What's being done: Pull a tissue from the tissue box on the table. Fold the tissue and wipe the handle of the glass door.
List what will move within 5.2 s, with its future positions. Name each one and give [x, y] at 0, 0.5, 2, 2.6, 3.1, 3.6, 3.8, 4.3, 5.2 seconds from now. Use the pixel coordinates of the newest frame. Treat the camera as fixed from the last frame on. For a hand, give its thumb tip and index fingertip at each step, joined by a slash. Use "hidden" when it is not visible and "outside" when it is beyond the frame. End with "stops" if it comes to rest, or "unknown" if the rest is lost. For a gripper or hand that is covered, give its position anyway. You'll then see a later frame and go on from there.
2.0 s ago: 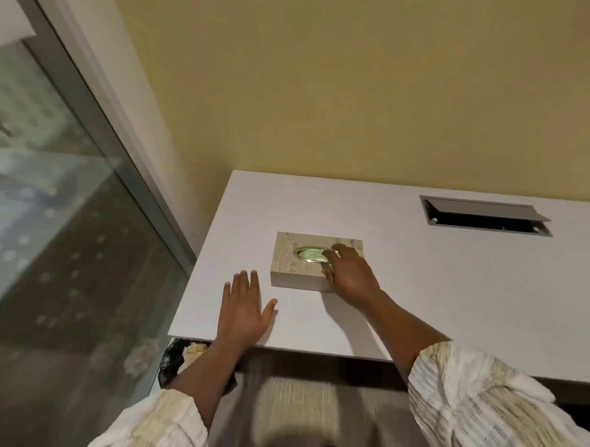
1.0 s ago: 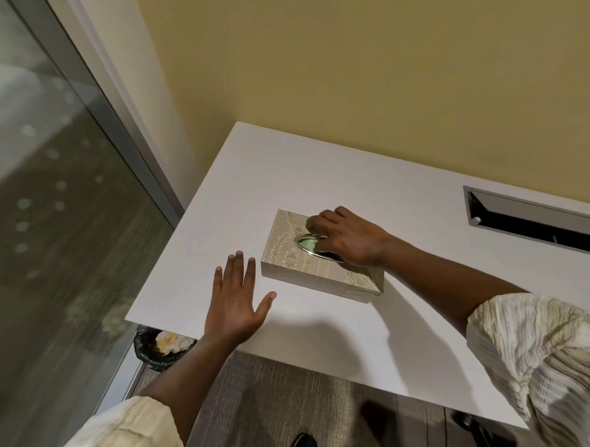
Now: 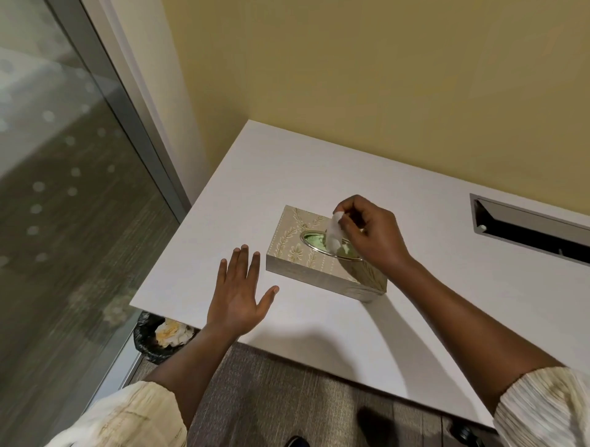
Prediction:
white tissue: [335, 232] [313, 247] outside hidden hidden hidden hidden hidden hidden
left hand: [274, 285]/[254, 253] [263, 265]/[250, 245] outside unknown
right hand: [341, 215]/[338, 217] [329, 218]/[318, 223] outside unknown

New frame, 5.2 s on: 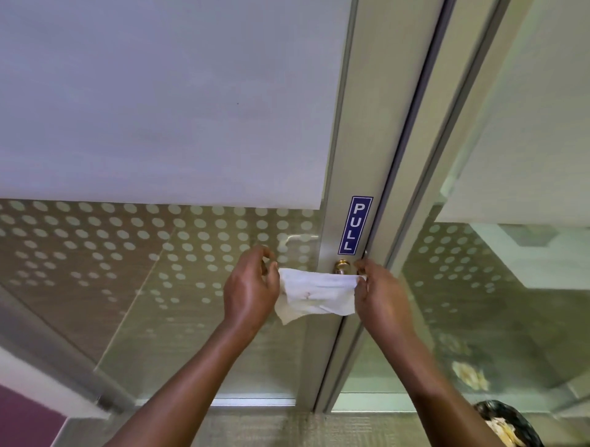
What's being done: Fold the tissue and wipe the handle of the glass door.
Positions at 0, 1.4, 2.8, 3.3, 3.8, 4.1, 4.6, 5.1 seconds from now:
white tissue: [315, 294] [324, 293] [275, 298] [274, 283] [320, 292] [295, 295] [288, 310] [271, 282]
left hand: [269, 264]/[269, 256] [310, 209]/[336, 179] stops
right hand: [363, 279]/[354, 265] [279, 285]/[282, 279] [273, 281]/[298, 298] [275, 280]/[292, 295] [281, 281]/[279, 274] [298, 300]/[302, 287] [275, 295]/[305, 303] [273, 269]/[287, 280]

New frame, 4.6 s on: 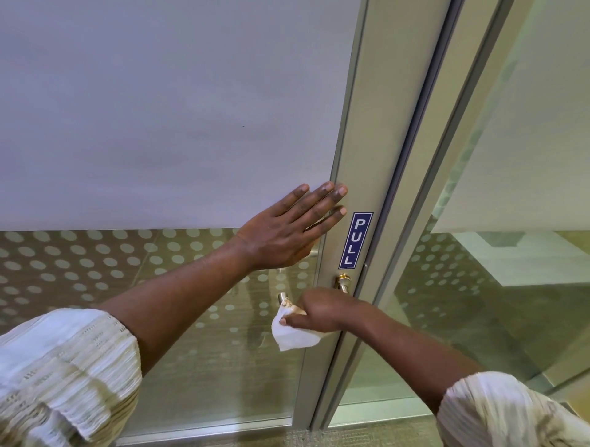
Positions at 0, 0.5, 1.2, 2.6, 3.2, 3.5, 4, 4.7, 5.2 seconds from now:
white tissue: [293, 330] [273, 302] [306, 312] [354, 297] [346, 277] [337, 274] [341, 272] [341, 281] [337, 280]
right hand: [279, 316]/[309, 321] [275, 288]/[289, 298] [328, 329]/[316, 298] [368, 278]/[372, 280] [346, 284]/[339, 275] [334, 287]/[333, 276] [333, 296]/[332, 277] [344, 280]/[345, 271] [335, 290]/[339, 272]

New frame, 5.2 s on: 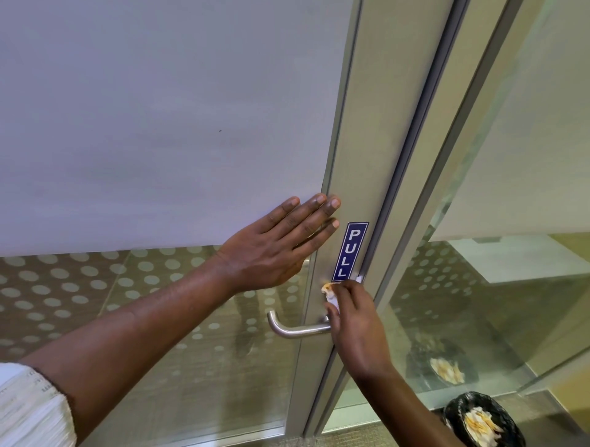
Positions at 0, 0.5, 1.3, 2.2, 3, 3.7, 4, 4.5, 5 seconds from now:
white tissue: [330, 294] [340, 301] [318, 304] [327, 318] [319, 318] [308, 321] [310, 313] [321, 287] [319, 283]
right hand: [329, 306]/[332, 285] [341, 300]/[338, 287] [323, 302]/[321, 289] [336, 312]/[330, 304] [332, 314]/[325, 306] [315, 335]/[318, 316] [285, 343]/[303, 315] [280, 314]/[314, 285] [283, 314]/[313, 282]

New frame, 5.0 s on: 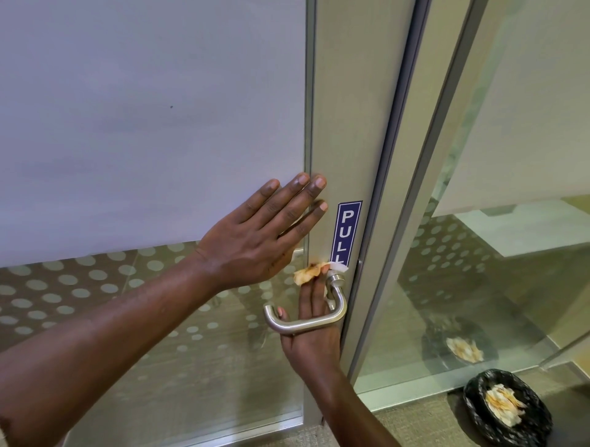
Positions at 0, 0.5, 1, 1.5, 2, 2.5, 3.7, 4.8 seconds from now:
white tissue: [317, 272] [317, 282] [332, 304] [342, 281] [327, 284] [330, 293] [355, 308] [347, 293]
right hand: [281, 307]/[310, 271] [289, 327]/[310, 285] [323, 332]/[334, 300] [352, 289]/[347, 275] [335, 294]/[333, 282] [335, 290]/[333, 289] [356, 310]/[356, 305] [352, 299]/[346, 290]

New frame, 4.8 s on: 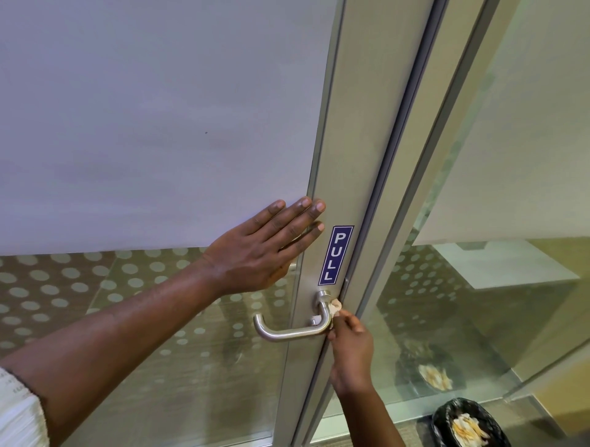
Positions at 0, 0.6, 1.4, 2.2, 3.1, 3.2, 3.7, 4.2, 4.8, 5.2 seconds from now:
white tissue: [332, 309] [314, 315] [309, 323] [294, 322] [327, 296] [329, 300] [321, 307] [325, 331] [303, 348] [271, 333]
right hand: [336, 314]/[331, 306] [323, 311]/[320, 304] [318, 326]/[311, 315] [295, 324]/[301, 322] [337, 304]/[331, 293] [336, 306]/[329, 297] [336, 307]/[324, 301] [333, 330]/[331, 322] [304, 352]/[309, 342] [273, 340]/[271, 324]

